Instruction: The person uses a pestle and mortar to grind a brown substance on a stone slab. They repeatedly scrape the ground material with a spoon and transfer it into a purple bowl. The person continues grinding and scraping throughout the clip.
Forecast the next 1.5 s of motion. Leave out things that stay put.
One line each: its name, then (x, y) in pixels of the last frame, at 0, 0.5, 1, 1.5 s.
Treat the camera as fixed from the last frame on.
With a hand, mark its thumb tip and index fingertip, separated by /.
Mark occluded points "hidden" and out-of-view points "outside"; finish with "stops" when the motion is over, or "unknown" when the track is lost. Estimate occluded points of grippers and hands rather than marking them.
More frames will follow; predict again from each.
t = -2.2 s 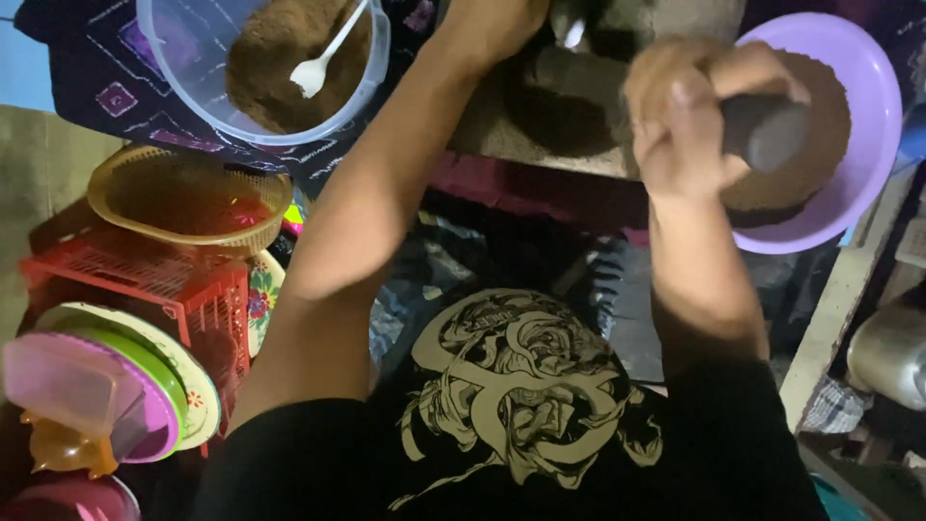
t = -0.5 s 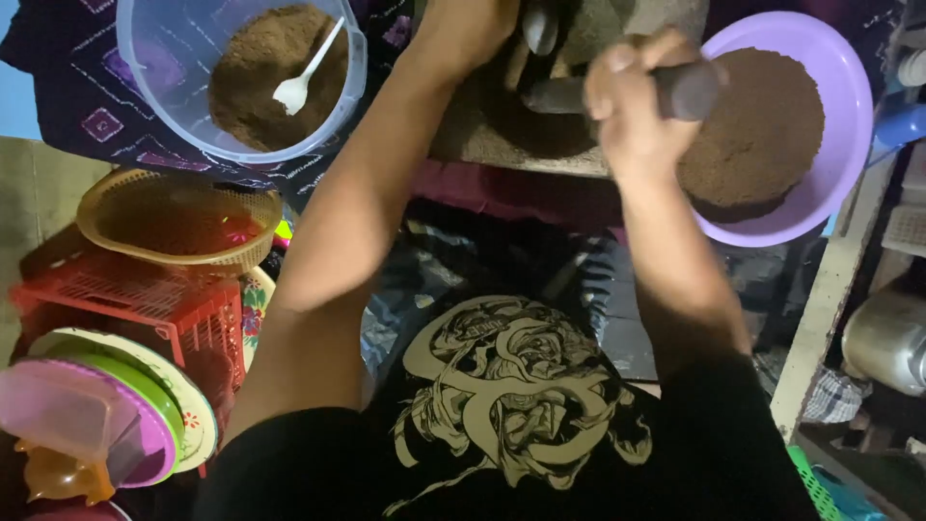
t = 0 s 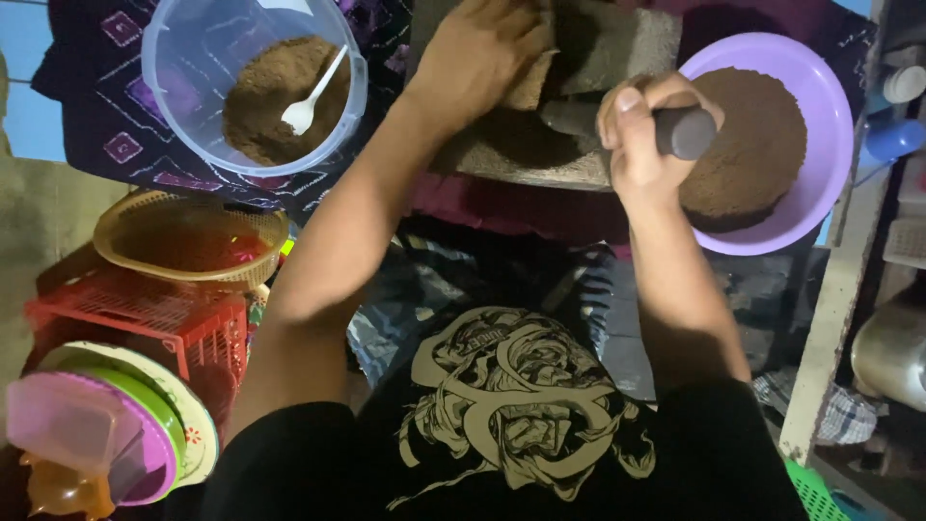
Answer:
dark stone pestle: (625, 124) (633, 117) (637, 113) (658, 113)
left hand: (530, 51)/(540, 40) (532, 64)/(535, 60) (523, 71)/(541, 53) (510, 100)/(509, 107)
right hand: (626, 95)/(634, 126) (643, 74)/(657, 103) (643, 75)/(654, 110) (647, 64)/(657, 110)

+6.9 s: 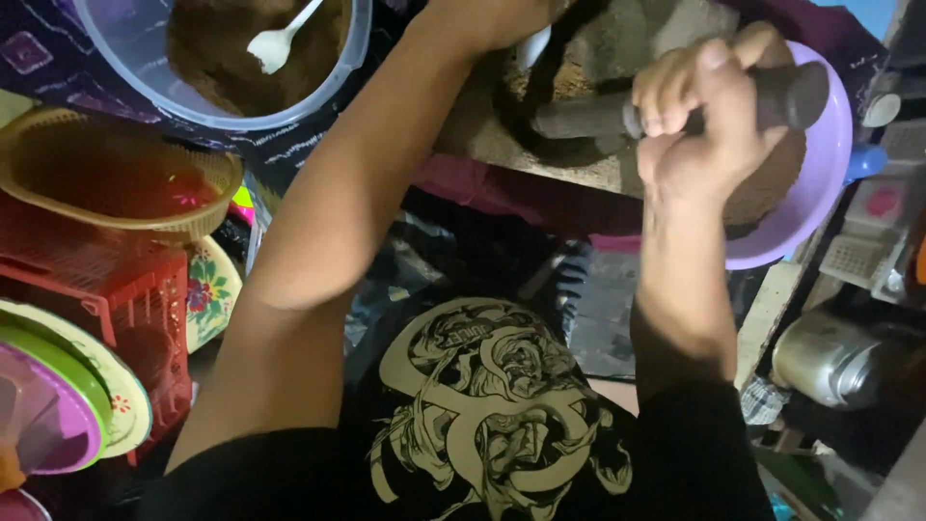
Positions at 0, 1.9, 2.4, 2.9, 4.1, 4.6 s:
dark stone pestle: (673, 110) (617, 149) (664, 168) (690, 174) (728, 178) (744, 167)
metal spoon: hidden (570, 9) (567, 30) (574, 19) (574, 24) (565, 25)
right hand: (723, 59)/(725, 98) (594, 131)/(591, 145) (658, 131)/(727, 157) (689, 142)/(711, 165) (730, 131)/(720, 177) (758, 109)/(741, 160)

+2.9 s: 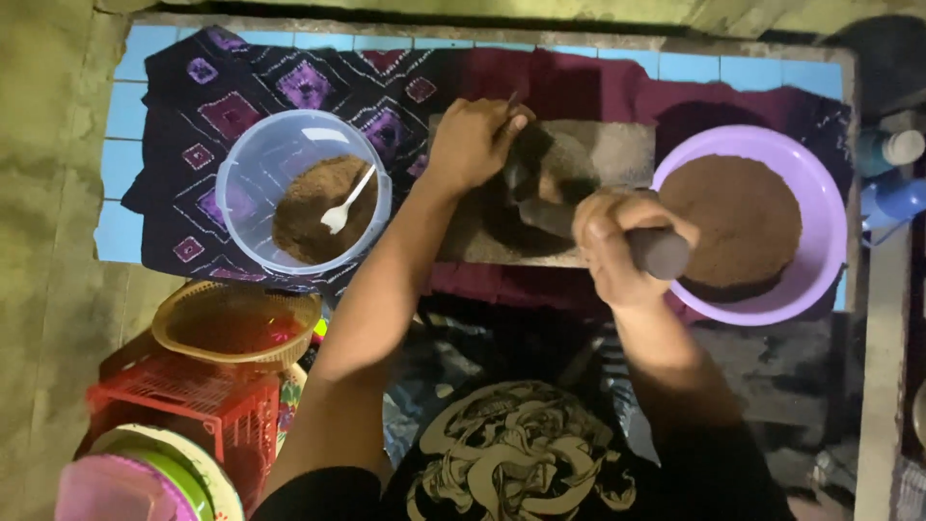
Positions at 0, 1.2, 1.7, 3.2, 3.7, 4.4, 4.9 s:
dark stone pestle: (599, 232) (619, 228) (628, 219) (610, 205) (604, 252) (588, 238) (595, 230)
metal spoon: (515, 153) (515, 156) (512, 157) (514, 172) (521, 157) stops
left hand: (528, 121)/(510, 136) (530, 120)/(514, 132) (527, 118)/(512, 131) (523, 126)/(530, 131) (527, 124)/(536, 119) (530, 127)/(518, 132) (531, 126)/(525, 130)
right hand: (589, 211)/(612, 222) (603, 198)/(616, 228) (616, 182)/(626, 215) (599, 175)/(610, 194) (621, 238)/(643, 254) (582, 212)/(617, 225) (594, 207)/(608, 229)

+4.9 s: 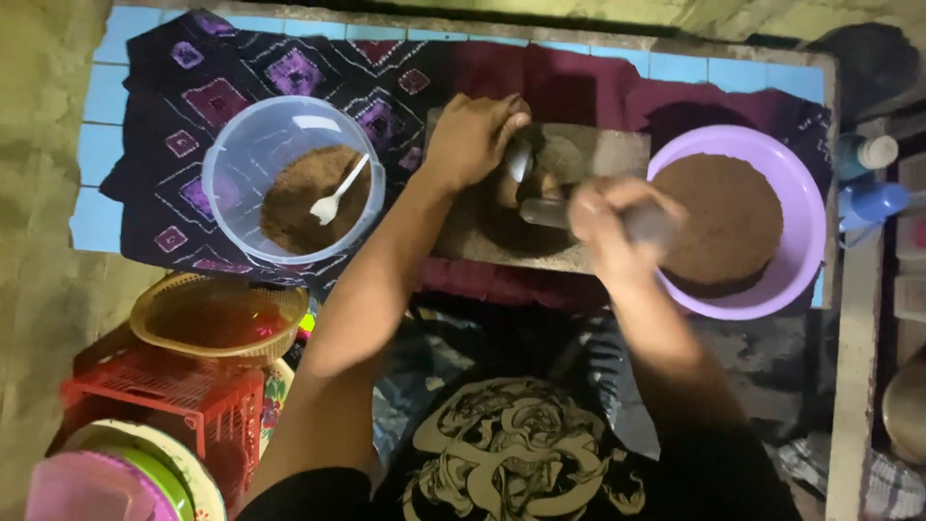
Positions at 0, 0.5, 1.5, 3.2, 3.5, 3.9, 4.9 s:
dark stone pestle: (593, 219) (590, 219) (590, 234) (563, 206) (585, 193) (605, 193) (609, 185)
left hand: (528, 115)/(522, 120) (527, 116)/(521, 117) (525, 109)/(518, 112) (527, 112)/(524, 110) (520, 106)/(518, 111) (535, 126)/(533, 117) (494, 162)/(502, 155)
right hand: (593, 196)/(607, 217) (576, 188)/(600, 207) (594, 233)/(603, 240) (570, 181)/(579, 207) (604, 180)/(617, 217) (618, 158)/(634, 176) (602, 147)/(624, 173)

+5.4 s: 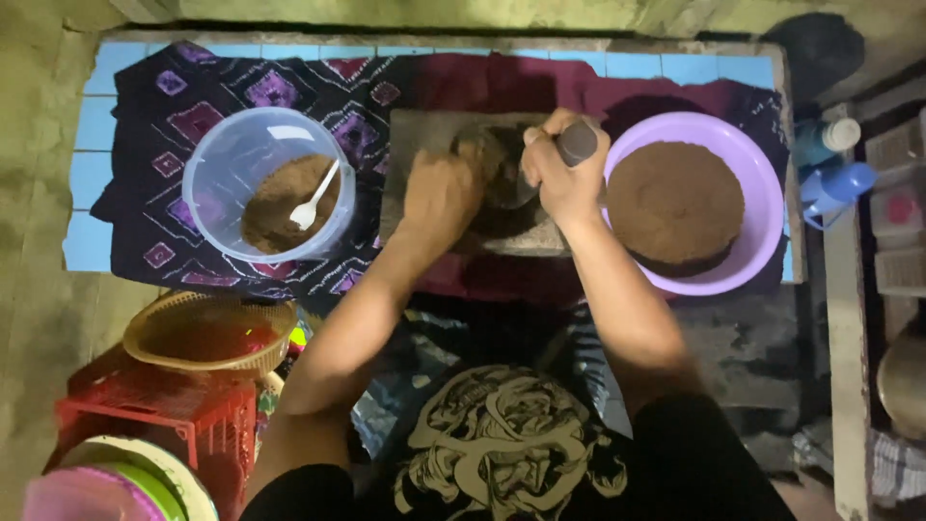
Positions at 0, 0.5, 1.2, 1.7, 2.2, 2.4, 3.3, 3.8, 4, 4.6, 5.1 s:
dark stone pestle: (553, 162) (546, 171) (544, 171) (519, 196) (515, 202) (542, 206) (549, 186) (549, 195) (540, 184) (536, 207) (522, 195)
left hand: (471, 163)/(467, 168) (486, 149)/(491, 142) (471, 140)/(475, 149) (473, 113)/(468, 112) (473, 116)/(478, 113) (473, 115)/(479, 114) (478, 121)/(491, 96) stops
right hand: (532, 133)/(543, 160) (528, 137)/(543, 172) (533, 136)/(550, 165) (528, 181)/(544, 181) (521, 182)/(529, 192) (547, 191)/(561, 205) (556, 150)/(570, 167) (568, 174)/(579, 187) (553, 161)/(563, 178) (543, 191)/(554, 207) (519, 186)/(531, 196)

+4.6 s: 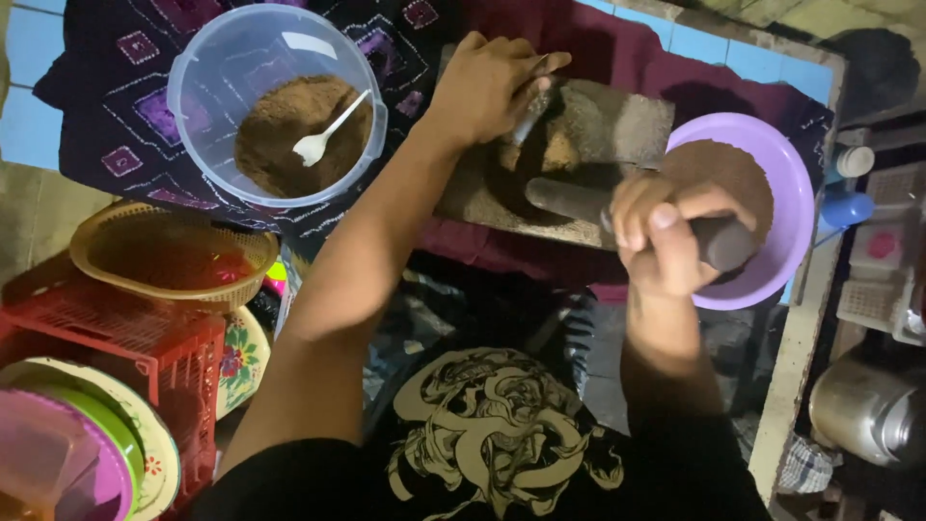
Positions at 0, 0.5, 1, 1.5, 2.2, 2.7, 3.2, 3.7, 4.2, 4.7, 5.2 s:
dark stone pestle: (634, 217) (611, 194) (608, 208) (625, 213) (621, 223) (624, 255) (603, 208) (612, 210) (636, 198) (645, 163) (644, 205)
metal spoon: (527, 113) (529, 107) (529, 115) (532, 115) (532, 126) (534, 132) (537, 119) (540, 115) (536, 110) stops
left hand: (548, 78)/(566, 54) (545, 79)/(565, 55) (547, 80)/(563, 56) (552, 78)/(566, 55) (554, 86)/(546, 76) (555, 91)/(550, 82) (555, 89)/(546, 82) (558, 89)/(545, 81) (551, 82)/(567, 58) stops
right hand: (648, 199)/(658, 222) (610, 182)/(624, 198) (624, 193)/(640, 223) (643, 214)/(671, 226) (608, 197)/(610, 227) (598, 236)/(613, 279) (581, 184)/(581, 211) (595, 184)/(620, 191) (631, 175)/(644, 191) (650, 137)/(653, 161) (660, 171)/(666, 187)

